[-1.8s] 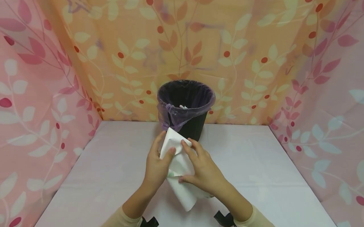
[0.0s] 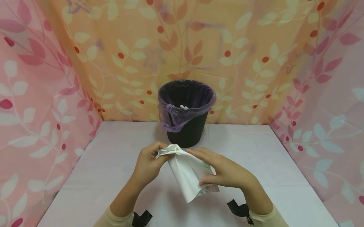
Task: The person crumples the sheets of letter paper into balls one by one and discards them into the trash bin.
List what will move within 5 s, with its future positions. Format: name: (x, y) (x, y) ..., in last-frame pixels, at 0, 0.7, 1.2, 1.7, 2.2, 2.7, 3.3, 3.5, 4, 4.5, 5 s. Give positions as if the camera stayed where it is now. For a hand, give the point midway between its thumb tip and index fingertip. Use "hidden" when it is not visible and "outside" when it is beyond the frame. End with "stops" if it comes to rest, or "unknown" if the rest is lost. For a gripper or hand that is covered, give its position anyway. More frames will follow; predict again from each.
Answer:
white floral letter paper: (189, 172) (192, 171) (194, 164) (194, 168) (189, 167) (194, 173) (196, 162) (195, 163) (191, 158) (189, 155) (189, 159)
left hand: (172, 157) (184, 163) (188, 158) (188, 162) (182, 159) (181, 161) (187, 164) (187, 162) (186, 160) (181, 157) (183, 160)
right hand: (193, 169) (188, 166) (195, 161) (192, 163) (190, 161) (194, 162) (200, 153) (198, 154) (195, 153) (194, 156) (192, 158)

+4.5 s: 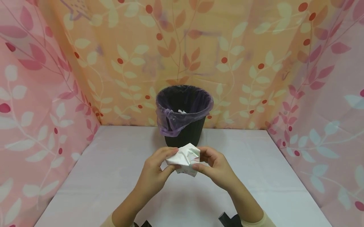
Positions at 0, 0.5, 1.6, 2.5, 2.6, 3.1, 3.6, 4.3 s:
white floral letter paper: (185, 158) (185, 163) (194, 160) (179, 160) (176, 158) (181, 163) (181, 164) (174, 159)
left hand: (178, 160) (180, 164) (185, 168) (180, 165) (177, 164) (182, 162) (185, 168) (178, 161)
right hand: (191, 159) (189, 162) (199, 157) (183, 163) (181, 164) (180, 170) (184, 166) (179, 164)

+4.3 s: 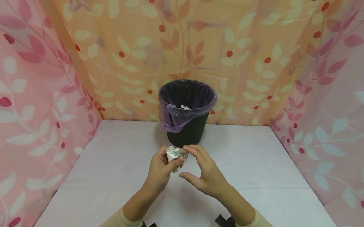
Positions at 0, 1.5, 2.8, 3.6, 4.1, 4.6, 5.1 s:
white floral letter paper: (176, 156) (186, 160) (186, 160) (186, 166) (188, 163) (178, 165) (181, 167)
left hand: (180, 158) (187, 160) (182, 161) (184, 165) (186, 163) (177, 158) (181, 160)
right hand: (181, 162) (191, 157) (192, 163) (190, 166) (189, 162) (180, 166) (181, 166)

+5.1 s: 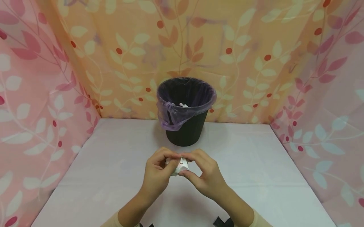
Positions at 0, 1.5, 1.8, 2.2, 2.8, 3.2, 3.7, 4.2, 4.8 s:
white floral letter paper: (179, 166) (187, 158) (189, 156) (189, 160) (182, 155) (182, 158) (181, 160) stops
right hand: (179, 166) (190, 158) (194, 154) (192, 154) (185, 162) (183, 169) (183, 169) (184, 161) (184, 166)

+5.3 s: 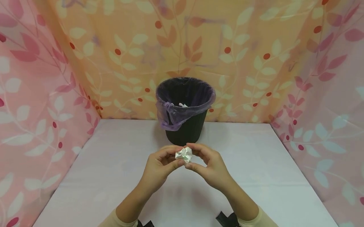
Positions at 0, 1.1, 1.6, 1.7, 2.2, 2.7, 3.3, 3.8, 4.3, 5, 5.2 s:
white floral letter paper: (184, 154) (185, 153) (187, 151) (189, 150) (192, 148) (194, 147) (195, 146) (197, 145) (198, 144) (208, 135) (211, 127)
left hand: (183, 158) (183, 157) (178, 152) (176, 150) (170, 138) (168, 127) (163, 105) (163, 93) (165, 94) unknown
right hand: (186, 157) (188, 155) (191, 153) (192, 153) (195, 150) (197, 149) (199, 148) (200, 147) (201, 147) (211, 137) (215, 129)

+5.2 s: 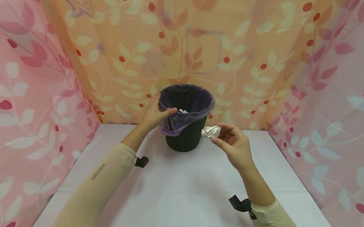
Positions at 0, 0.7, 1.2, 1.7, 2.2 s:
white floral letter paper: (211, 132) (218, 100) (211, 83) (203, 73) (195, 79)
right hand: (215, 134) (221, 100) (213, 81) (205, 70) (196, 75)

